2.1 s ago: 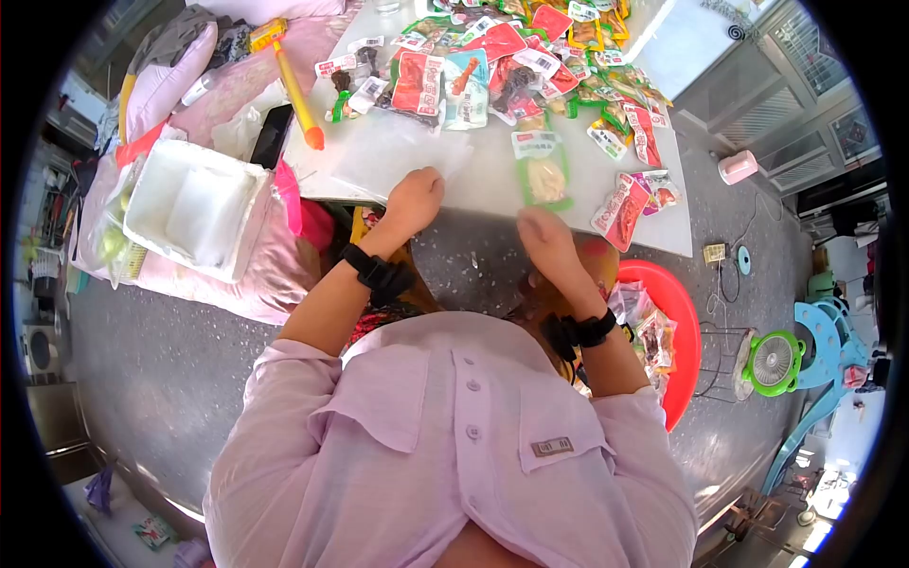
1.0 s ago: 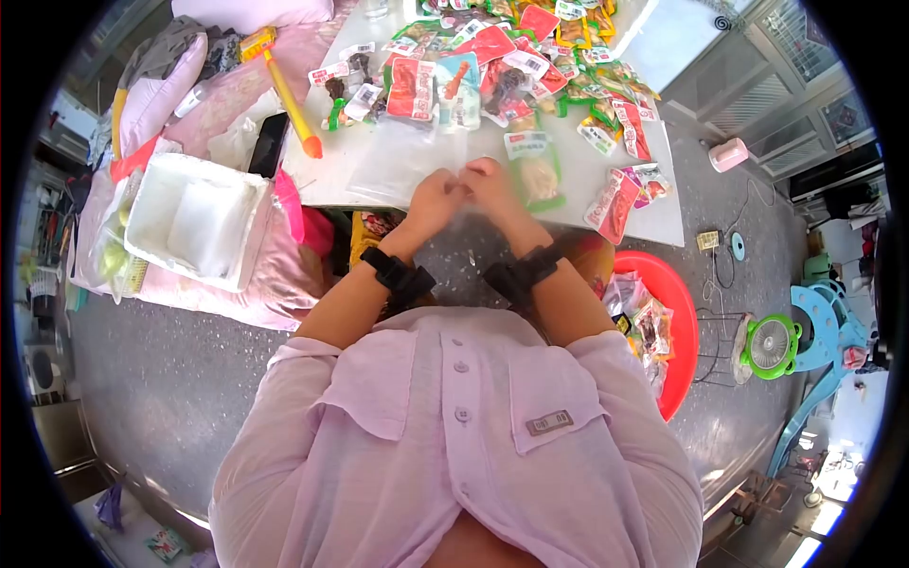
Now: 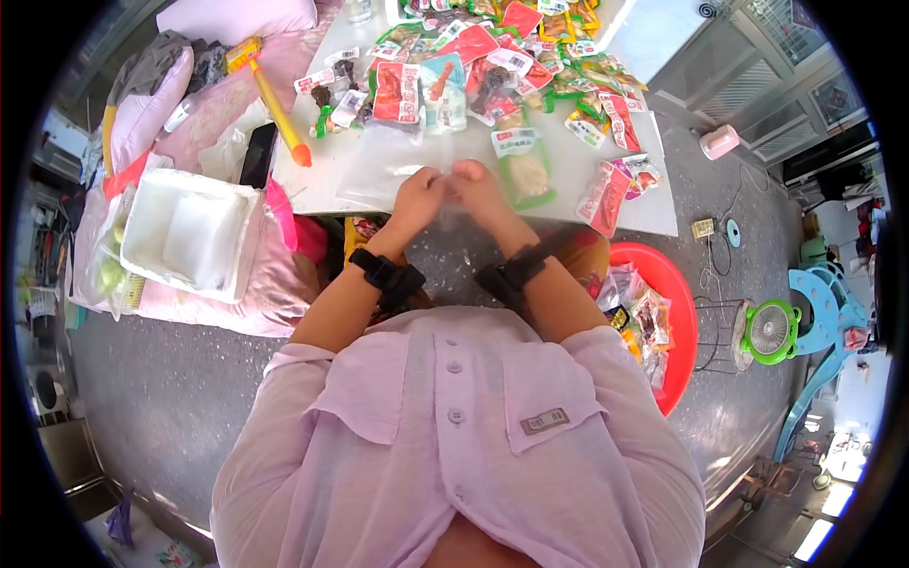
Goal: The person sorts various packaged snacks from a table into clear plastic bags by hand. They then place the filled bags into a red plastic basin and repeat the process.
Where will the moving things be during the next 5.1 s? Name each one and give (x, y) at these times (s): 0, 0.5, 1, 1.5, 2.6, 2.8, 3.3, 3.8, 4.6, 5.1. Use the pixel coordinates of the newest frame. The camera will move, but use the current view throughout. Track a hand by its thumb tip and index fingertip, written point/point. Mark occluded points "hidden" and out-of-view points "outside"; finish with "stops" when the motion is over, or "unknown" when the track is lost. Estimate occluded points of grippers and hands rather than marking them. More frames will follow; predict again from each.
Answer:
green-edged snack pack: (524, 166) (519, 164) (524, 172) (514, 168) (484, 176) (455, 176) (420, 165) (415, 158) stops
left hand: (440, 180)/(438, 176) (432, 181)/(429, 175) (444, 192)/(440, 179) (461, 188)/(455, 175) (456, 186)/(454, 174) (456, 191)/(458, 178) (455, 191)/(453, 178) (447, 191)/(443, 186) stops
right hand: (451, 178)/(451, 168) (516, 154)/(535, 137) (537, 167)/(540, 164) (526, 178)/(527, 175) (503, 192)/(501, 181) (482, 193)/(480, 188) (460, 188)/(455, 197) (536, 148)/(538, 147) (542, 109)/(543, 107) (515, 93)/(534, 79)

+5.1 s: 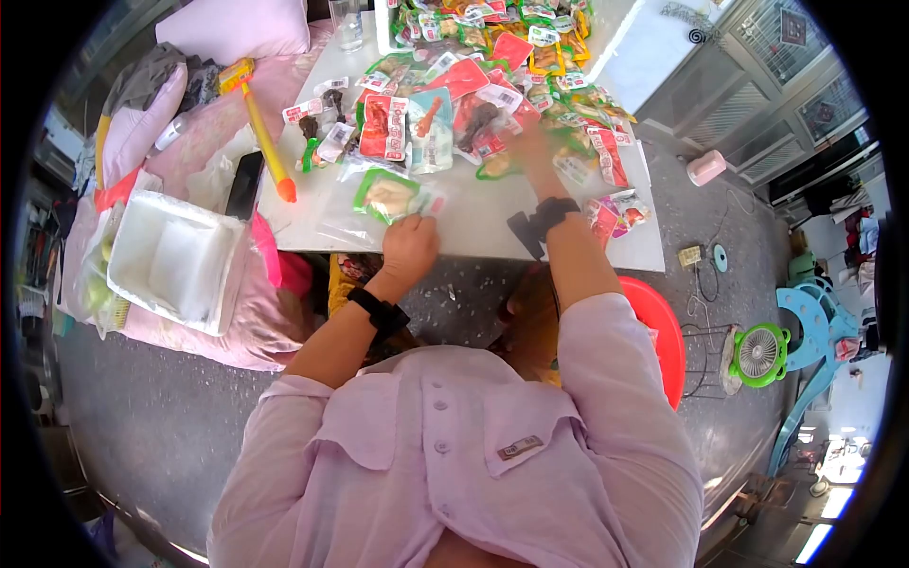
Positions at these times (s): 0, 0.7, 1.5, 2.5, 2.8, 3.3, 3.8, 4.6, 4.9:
green-edged snack pack: hidden hidden (595, 105) (516, 181) (467, 225) (472, 238) (471, 243) (466, 234) (455, 231)
clear pack of dark meat: (483, 121) (502, 156) stops
small green snack pack: (498, 165) (531, 203) stops
left hand: (431, 233)/(430, 228) (431, 233)/(428, 234) (431, 231)/(433, 220) (428, 229)/(430, 209) (427, 232)/(431, 198) (427, 240)/(442, 227) (426, 242)/(438, 224) (417, 233)/(410, 227) (422, 239)/(420, 235)
right hand: (503, 131)/(522, 116) (509, 176)/(515, 164) (599, 120)/(601, 116) (542, 179)/(547, 181) (484, 247)/(486, 242) (512, 235)/(522, 226) (518, 262)/(520, 260) (495, 246)/(493, 234) (471, 253)/(467, 237)

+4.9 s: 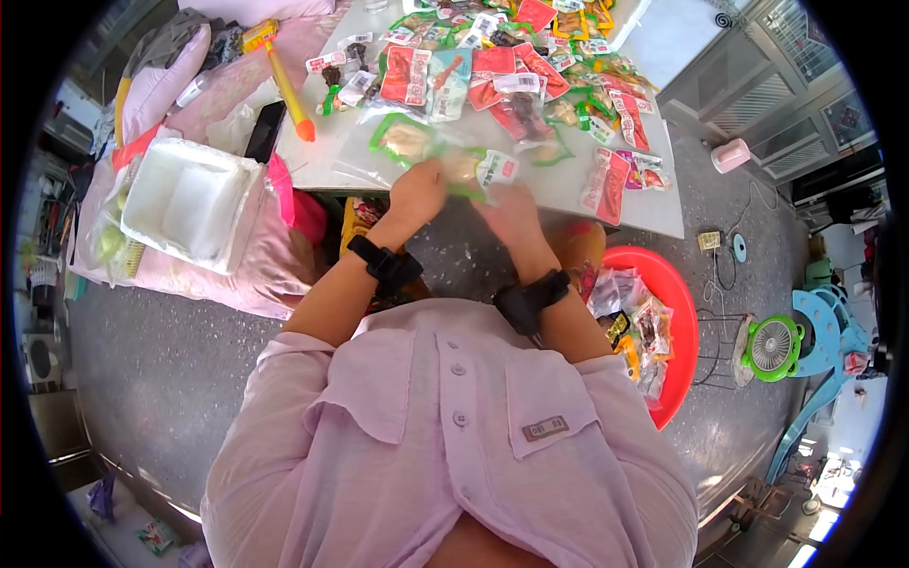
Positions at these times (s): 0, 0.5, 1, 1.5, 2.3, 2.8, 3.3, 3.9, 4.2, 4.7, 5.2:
green-edged snack pack: (412, 141) (405, 138) (410, 133) (406, 130) (406, 127) (406, 126) (406, 123) (407, 122) (405, 124) hidden hidden
green-edged snack pack: (472, 170) (419, 156) (403, 153) (404, 150) (402, 148) (402, 145) (400, 138) (401, 136) (397, 139) (395, 145) (393, 151)
green-edged snack pack: hidden hidden hidden hidden hidden hidden (530, 34) (523, 41) (526, 20) (498, 163) (482, 183)
right hand: (487, 192)/(484, 177) (450, 190)/(446, 197) (449, 171)/(443, 175) (528, 141)/(532, 126) (544, 157)/(541, 137) (603, 72)/(607, 76) (535, 22)/(543, 22) (525, 46)/(536, 43) (540, 19)/(547, 19) (517, 151)/(516, 151) (486, 157)/(485, 159)

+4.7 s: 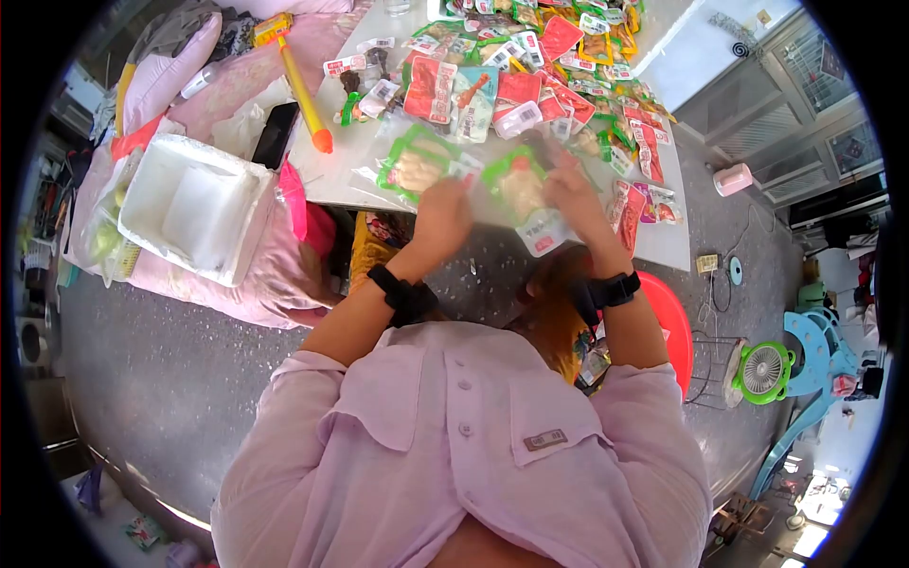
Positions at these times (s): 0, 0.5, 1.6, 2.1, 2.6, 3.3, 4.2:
clear zip bag: (422, 163) (424, 170) (429, 178) (425, 179) (438, 186) stops
green-edged snack pack: (423, 169) (422, 177) (424, 182) (422, 185) (436, 192) (431, 186) (424, 196)
green-edged snack pack: (525, 196) (508, 215) (471, 203) (486, 219) (530, 249) (533, 241) (465, 183)
left hand: (461, 199)/(464, 193) (463, 204)/(463, 199) (469, 218)/(467, 201) (462, 219)/(464, 208) (521, 260)/(529, 246) (475, 220)/(471, 204) (470, 222)/(468, 216)
right hand: (547, 185)/(544, 184) (515, 189)/(512, 190) (500, 202)/(496, 193) (520, 214)/(517, 207) (545, 256)/(540, 251) (572, 251)/(568, 253) (486, 208)/(481, 205)

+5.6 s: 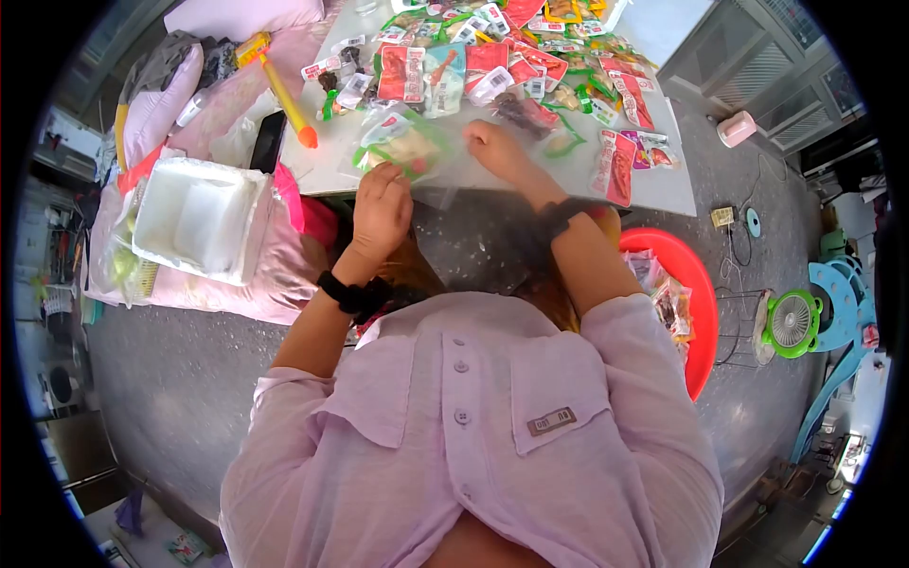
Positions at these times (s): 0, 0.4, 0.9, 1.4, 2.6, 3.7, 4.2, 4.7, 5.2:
clear zip bag: (405, 146) (399, 94) (489, 151) (632, 264) (645, 363) hidden hidden hidden hidden
green-edged snack pack: (405, 148) (401, 101) (478, 161) (603, 257) (642, 365) hidden hidden hidden hidden
clear zip bag: hidden (413, 166) (413, 166) (413, 166) (413, 166) (398, 151) (402, 153) (407, 154) (419, 146)
clear pack of dark meat: (513, 109) (513, 109) (513, 109) (513, 109) (513, 109) (515, 111) (521, 131) (496, 170) (426, 143)
left hand: (402, 191)/(405, 180) (345, 66)/(346, 63) (413, 97)/(420, 91) (487, 190)/(498, 179) (421, 175)/(412, 157) (447, 167)/(439, 166) (446, 164)/(440, 167) (453, 168)/(449, 169) (472, 169)/(469, 166)
right hand: (472, 141)/(465, 134) (452, 52)/(447, 49) (563, 127)/(559, 121) (619, 273)/(617, 264) (663, 339)/(664, 338) (547, 133)/(557, 122) (576, 153)/(578, 144) (549, 173)/(545, 164) (480, 151)/(475, 150)

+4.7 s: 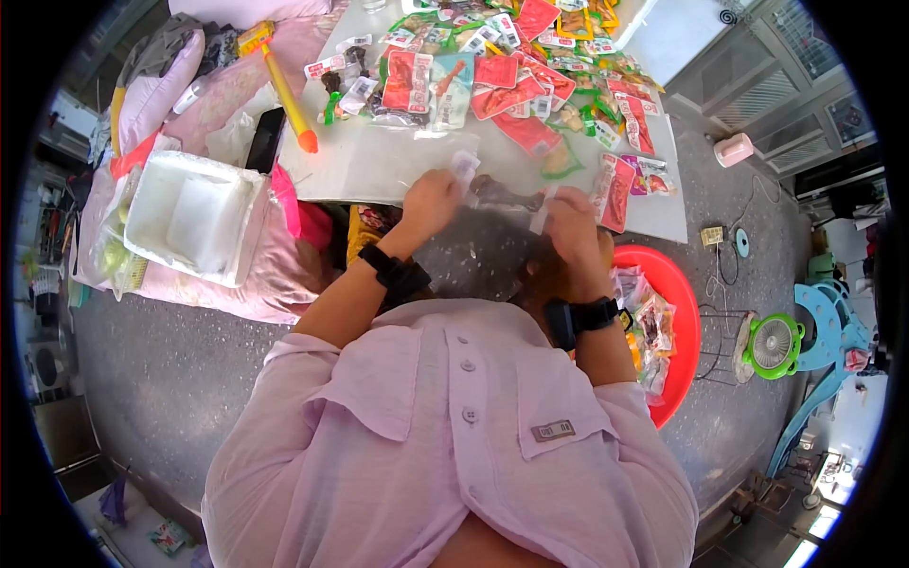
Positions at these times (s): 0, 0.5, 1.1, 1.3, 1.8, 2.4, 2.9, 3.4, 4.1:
clear zip bag: (409, 168) (421, 161) (435, 164) (435, 162) (437, 162) (434, 164) (434, 167) (427, 168) (426, 167)
clear pack of dark meat: (497, 193) (428, 156) stops
clear pack of dark meat: (379, 106) (379, 106) (379, 106) (379, 106) (370, 101) (367, 72) (453, 163) (542, 209) (520, 212)
red snack pack with white label: (408, 81) (408, 81) (408, 81) (408, 81) (408, 81) (411, 85) (439, 105) stops
light blue snack pack: (450, 91) (450, 91) (450, 91) (450, 91) (450, 91) (447, 92) (446, 67) stops
left hand: (454, 186)/(450, 187) (474, 191)/(471, 187) (380, 103)/(377, 94) (374, 98)/(364, 86) (350, 99)/(340, 94) (332, 55)/(332, 58) (401, 133)/(403, 133) (484, 218)/(467, 202) (470, 202)/(462, 200)
right hand: (549, 200)/(546, 191) (482, 170)/(477, 168) (490, 172)/(492, 166) (490, 174)/(491, 167) (489, 173)/(491, 166) (500, 172)/(506, 157) (506, 175)/(501, 164) (588, 225)/(578, 225) (566, 223)/(561, 220)

